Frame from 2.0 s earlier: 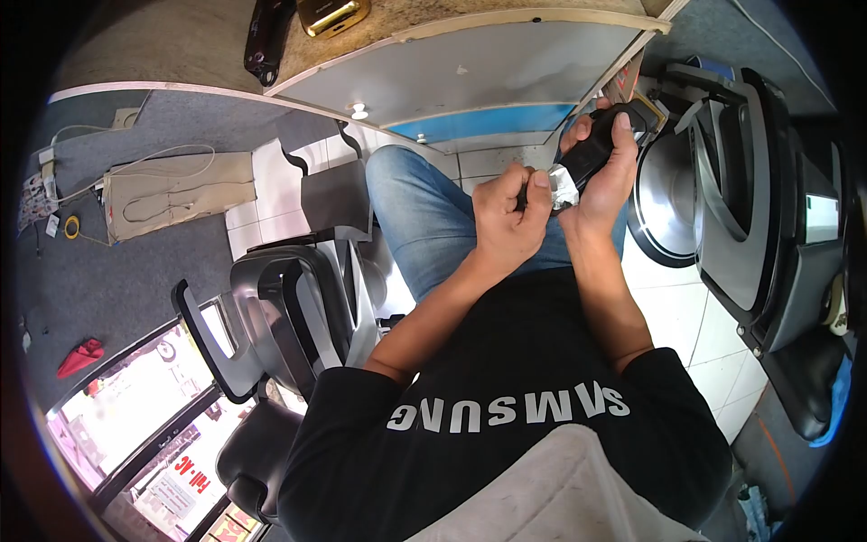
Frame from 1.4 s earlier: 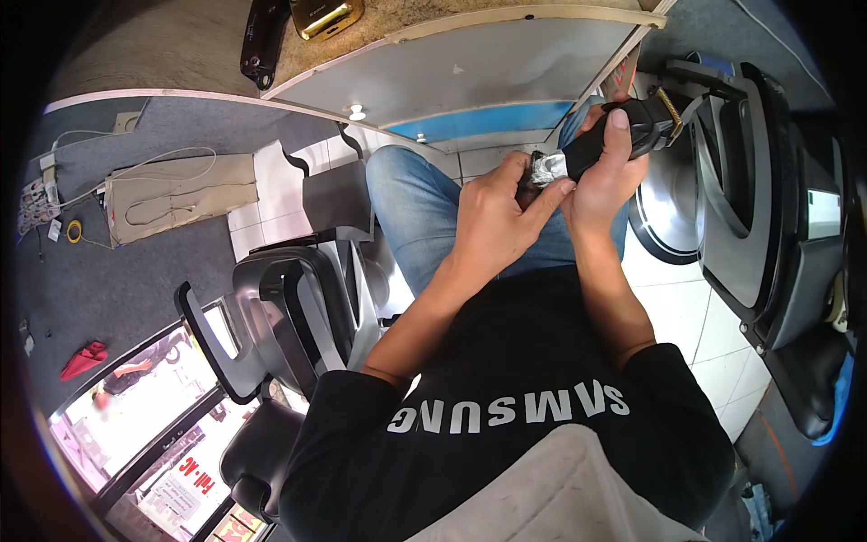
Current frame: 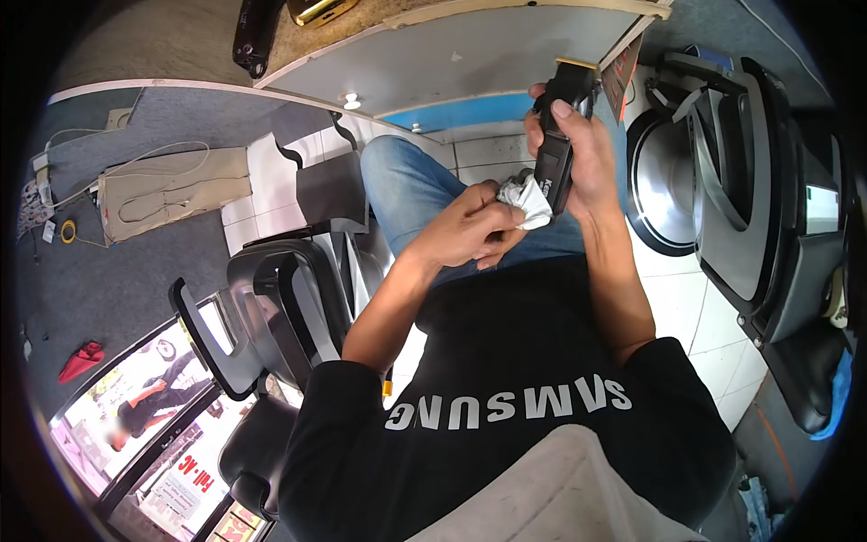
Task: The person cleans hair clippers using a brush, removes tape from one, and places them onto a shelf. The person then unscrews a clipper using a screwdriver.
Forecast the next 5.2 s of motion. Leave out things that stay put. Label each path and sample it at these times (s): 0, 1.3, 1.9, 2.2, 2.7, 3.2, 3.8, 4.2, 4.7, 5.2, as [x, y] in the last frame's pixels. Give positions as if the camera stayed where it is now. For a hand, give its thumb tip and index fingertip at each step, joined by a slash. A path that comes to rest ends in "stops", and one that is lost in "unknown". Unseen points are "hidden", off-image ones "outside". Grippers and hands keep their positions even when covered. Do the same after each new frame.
black Kemei hair clipper with gold blade: [561, 140] [592, 142] [578, 149] [574, 150] [566, 151] [562, 148] [534, 148] [485, 129] stops
crumpled white tissue: [528, 202] [481, 158] [479, 155] [483, 142] hidden hidden hidden hidden hidden hidden
small white cleaning brush: hidden hidden hidden hidden hidden hidden hidden [552, 119] [564, 149] [517, 173]
left hand: [520, 214]/[504, 237] [484, 179]/[474, 205] [476, 160]/[476, 151] [481, 145]/[477, 161] [486, 153]/[479, 139] [486, 147]/[496, 159] [503, 148]/[550, 186] [436, 128]/[512, 148] [434, 125]/[513, 151] [442, 122]/[514, 163]
right hand: [555, 97]/[530, 93] [608, 91]/[554, 99] [586, 101]/[543, 107] [579, 108]/[541, 110] [567, 107]/[527, 111] [559, 109]/[527, 108] [518, 121]/[502, 123] [546, 120]/[529, 130] [573, 144]/[548, 144] [517, 169]/[502, 173]

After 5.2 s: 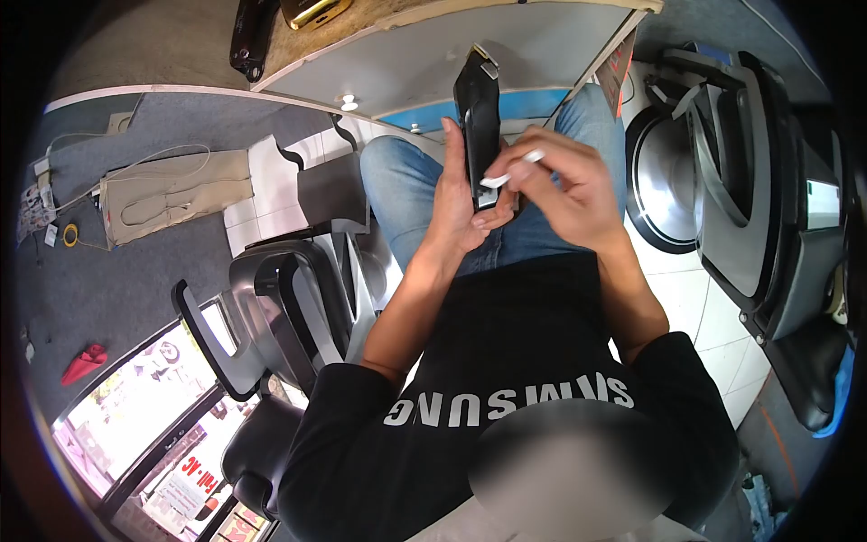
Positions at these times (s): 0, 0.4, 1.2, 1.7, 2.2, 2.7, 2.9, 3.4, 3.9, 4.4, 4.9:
black Kemei hair clipper with gold blade: [481, 129] [484, 129] [498, 134] [511, 133] [504, 129] [501, 128] [508, 132] [537, 139] [531, 149] [557, 141] [559, 146]
small white cleaning brush: [511, 171] [508, 163] [539, 115] [546, 120] [537, 117] [573, 109] [547, 129] hidden hidden hidden hidden
left hand: [437, 122]/[509, 160] [442, 120]/[516, 161] [457, 124]/[520, 168] [534, 169]/[508, 158] [531, 165]/[504, 159] [508, 139]/[513, 160] [483, 135]/[513, 166] [484, 143]/[507, 182] [490, 127]/[547, 186] [479, 134]/[500, 141] [522, 155]/[566, 185]
right hand: [510, 166]/[496, 170] [507, 160]/[495, 160] [547, 109]/[530, 108] [531, 126]/[527, 121] [535, 115]/[530, 115] [564, 107]/[542, 111] [520, 120]/[508, 122] [561, 96]/[536, 106] [540, 111]/[518, 123] [592, 98]/[541, 97] [593, 98]/[539, 101]

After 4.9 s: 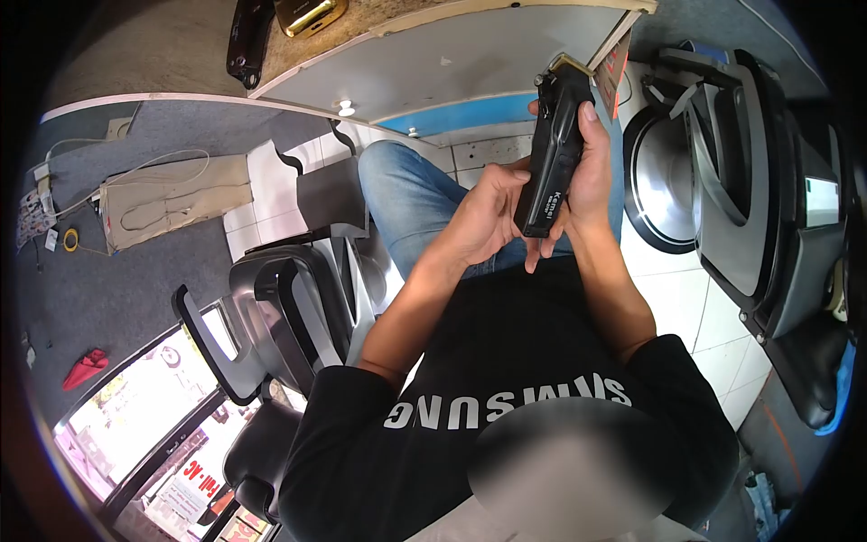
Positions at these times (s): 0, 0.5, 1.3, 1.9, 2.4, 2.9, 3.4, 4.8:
black Kemei hair clipper with gold blade: [554, 149] [550, 148] [548, 148] [539, 150] [538, 149] [533, 146] [525, 149] [515, 161]
left hand: [517, 159]/[562, 188] [511, 154]/[562, 183] [508, 155]/[555, 185] [501, 155]/[544, 212] [496, 159]/[553, 195] [492, 147]/[548, 197] [466, 134]/[522, 154] [441, 101]/[467, 130]
right hand: [587, 101]/[534, 104] [584, 102]/[530, 105] [578, 105]/[528, 108] [560, 105]/[524, 113] [557, 105]/[524, 120] [543, 108]/[522, 121] [526, 113]/[515, 124] [512, 131]/[497, 128]

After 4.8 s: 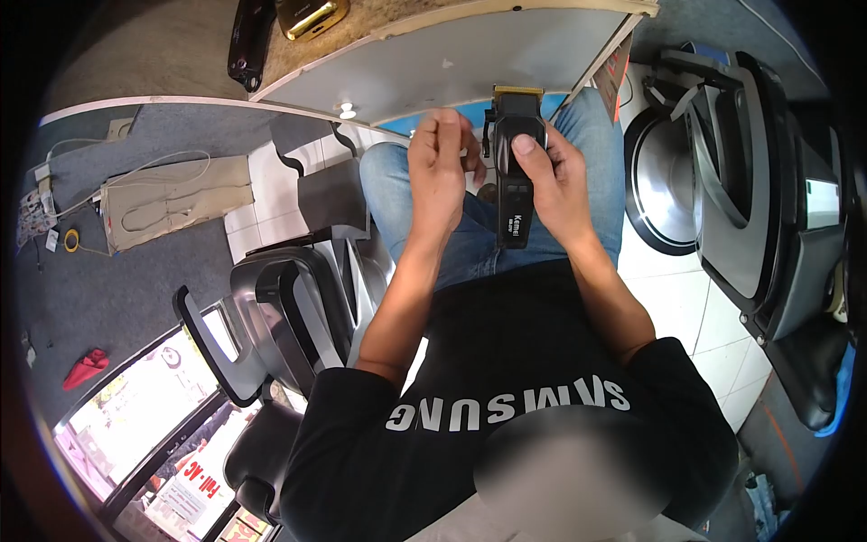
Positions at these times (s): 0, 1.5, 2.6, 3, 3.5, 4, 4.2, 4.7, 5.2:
black Kemei hair clipper with gold blade: [516, 165] [481, 167] [481, 158] [494, 160] [499, 157] [503, 157] [504, 155] [501, 155] [508, 160]
small white cleaning brush: hidden [530, 135] [545, 123] [555, 114] [562, 119] [568, 123] [561, 111] [564, 125] [560, 124]
left hand: [442, 104]/[469, 134] [425, 142]/[512, 163] [445, 143]/[502, 170] [461, 145]/[510, 184] [490, 152]/[504, 157] [501, 156]/[499, 155] [502, 155]/[498, 156] [525, 163]/[487, 155] [536, 171]/[497, 151]
right hand: [513, 135]/[499, 132] [526, 126]/[519, 116] [534, 113]/[522, 110] [551, 108]/[537, 100] [552, 111]/[540, 109] [541, 115]/[535, 118] [545, 105]/[537, 108] [562, 115]/[544, 119] [539, 114]/[535, 113]

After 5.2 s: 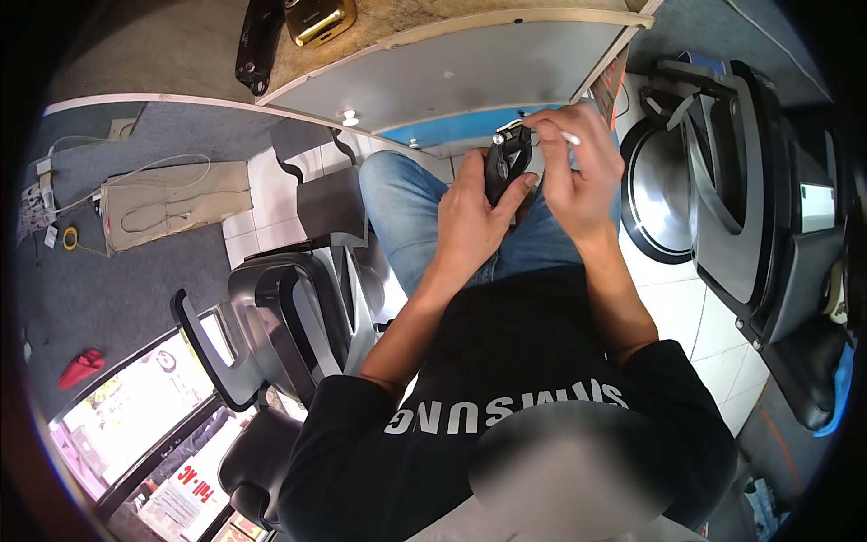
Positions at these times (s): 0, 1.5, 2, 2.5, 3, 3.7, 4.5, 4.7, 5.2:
black Kemei hair clipper with gold blade: [507, 168] [493, 169] [496, 161] [500, 170] [496, 179] [468, 181] [467, 188] stops
small white cleaning brush: [557, 133] [560, 121] [552, 112] [555, 100] [550, 124] [583, 99] [560, 128] [549, 130] [550, 140]
left hand: [534, 179]/[496, 159] [494, 152]/[503, 142] [517, 166]/[489, 137] [495, 166]/[506, 143] [466, 159]/[517, 153] [405, 149]/[502, 168] [413, 139]/[506, 148] [408, 147]/[508, 147] [417, 129]/[503, 146]
right hand: [537, 123]/[534, 122] [560, 117]/[546, 112] [544, 105]/[533, 106] [549, 95]/[542, 92] [532, 116]/[526, 111] [576, 93]/[561, 96] [566, 116]/[542, 122] [554, 122]/[532, 125] [532, 135]/[524, 131]

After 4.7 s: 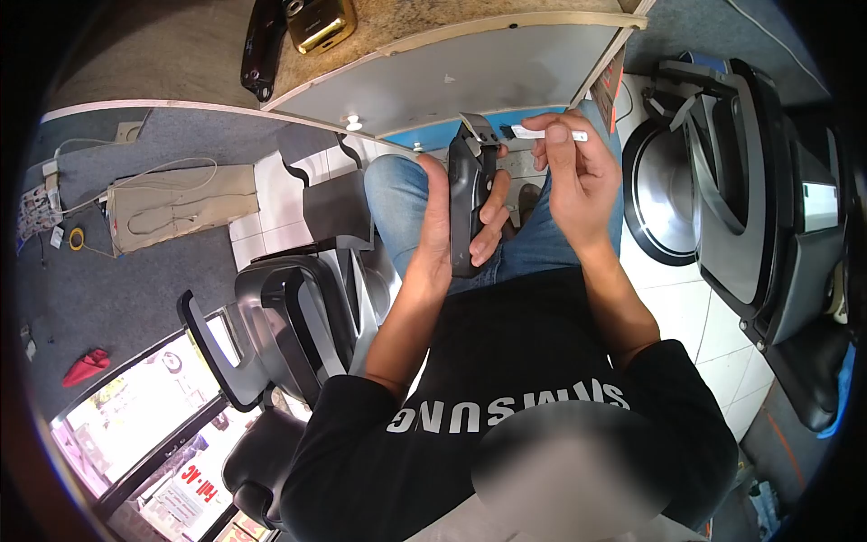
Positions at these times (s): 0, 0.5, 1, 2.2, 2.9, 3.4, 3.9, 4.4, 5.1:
black Kemei hair clipper with gold blade: [469, 194] [466, 192] [468, 196] [467, 195] [451, 191] outside outside outside [477, 36]
small white cleaning brush: [545, 133] [545, 143] [500, 149] [513, 119] [561, 106] outside outside outside outside
left hand: [409, 151]/[507, 150] [418, 134]/[501, 149] [432, 136]/[487, 153] [434, 134]/[502, 154] [412, 126]/[502, 144] outside outside outside outside/[502, 13]
right hand: [550, 125]/[529, 128] [528, 138]/[520, 134] [491, 148]/[483, 134] [512, 111]/[503, 113] [569, 85]/[554, 101] outside outside outside [507, 11]/[460, 62]

